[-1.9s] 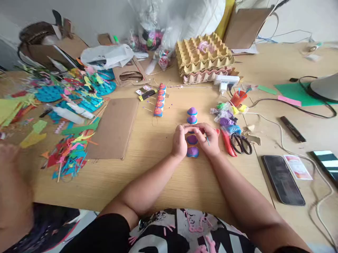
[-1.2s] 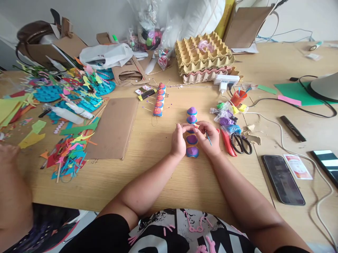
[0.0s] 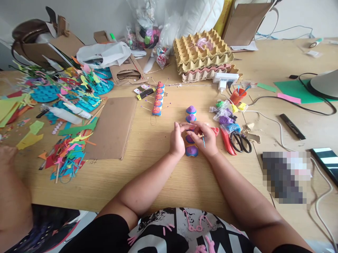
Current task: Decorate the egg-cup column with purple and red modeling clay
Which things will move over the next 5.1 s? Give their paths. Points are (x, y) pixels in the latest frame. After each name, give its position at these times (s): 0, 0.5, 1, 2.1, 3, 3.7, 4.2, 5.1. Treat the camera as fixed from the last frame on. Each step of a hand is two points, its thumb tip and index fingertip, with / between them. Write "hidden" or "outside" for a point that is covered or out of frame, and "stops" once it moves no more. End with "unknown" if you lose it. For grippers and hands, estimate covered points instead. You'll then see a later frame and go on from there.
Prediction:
thin blue sculpting stick: (204, 141) (205, 139) (208, 136) (204, 137) (202, 138) (204, 138) (209, 136) (206, 138)
right hand: (187, 131)/(188, 122) (191, 128)/(191, 121) (196, 123)/(194, 121) (189, 128)/(190, 121) (187, 130)/(188, 122) (188, 129)/(190, 121) (194, 124)/(195, 119) (190, 127)/(192, 120)

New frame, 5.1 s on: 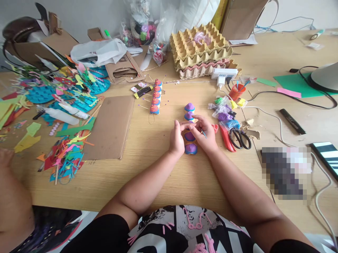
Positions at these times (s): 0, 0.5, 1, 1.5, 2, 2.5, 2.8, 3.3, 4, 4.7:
thin blue sculpting stick: (205, 135) (208, 131) (205, 134) (207, 133) (208, 132) (205, 134) (207, 133) (203, 136) (200, 140) (202, 141)
left hand: (174, 119)/(195, 125) (175, 119)/(194, 124) (175, 119)/(194, 125) (175, 120)/(194, 125) (175, 120)/(194, 124) (175, 119)/(194, 125) (176, 119)/(194, 125) (189, 122)/(193, 127) (188, 122)/(192, 125) (186, 120)/(189, 127)
right hand: (189, 125)/(191, 117) (193, 122)/(195, 115) (190, 124)/(192, 117) (191, 122)/(194, 115) (192, 122)/(195, 114) (190, 124)/(193, 116) (191, 123)/(193, 116) (188, 127)/(190, 117) (186, 129)/(188, 118) (189, 127)/(186, 126)

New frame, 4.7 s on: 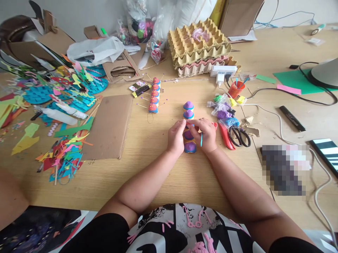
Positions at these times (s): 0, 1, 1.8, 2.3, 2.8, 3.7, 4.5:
thin blue sculpting stick: (201, 140) (206, 132) (208, 131) stops
right hand: (187, 125)/(185, 125) (191, 122)/(190, 123) (192, 119)/(192, 124) (191, 119)/(192, 127) (193, 117)/(195, 127) (192, 119)/(193, 129) (193, 118)/(193, 131)

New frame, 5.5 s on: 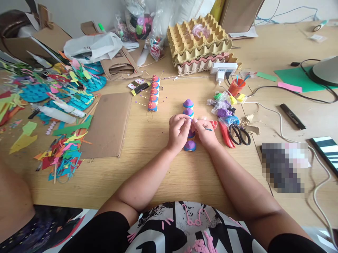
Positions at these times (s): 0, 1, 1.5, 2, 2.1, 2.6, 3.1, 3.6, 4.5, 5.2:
left hand: (189, 119)/(191, 127) (187, 118)/(189, 124) (191, 119)/(189, 121) (191, 119)/(190, 119) (191, 119)/(190, 119) (190, 118)/(192, 117) (192, 119)/(191, 120) stops
right hand: (192, 117)/(193, 131) (192, 116)/(193, 130) (193, 117)/(195, 128) (192, 118)/(192, 122) stops

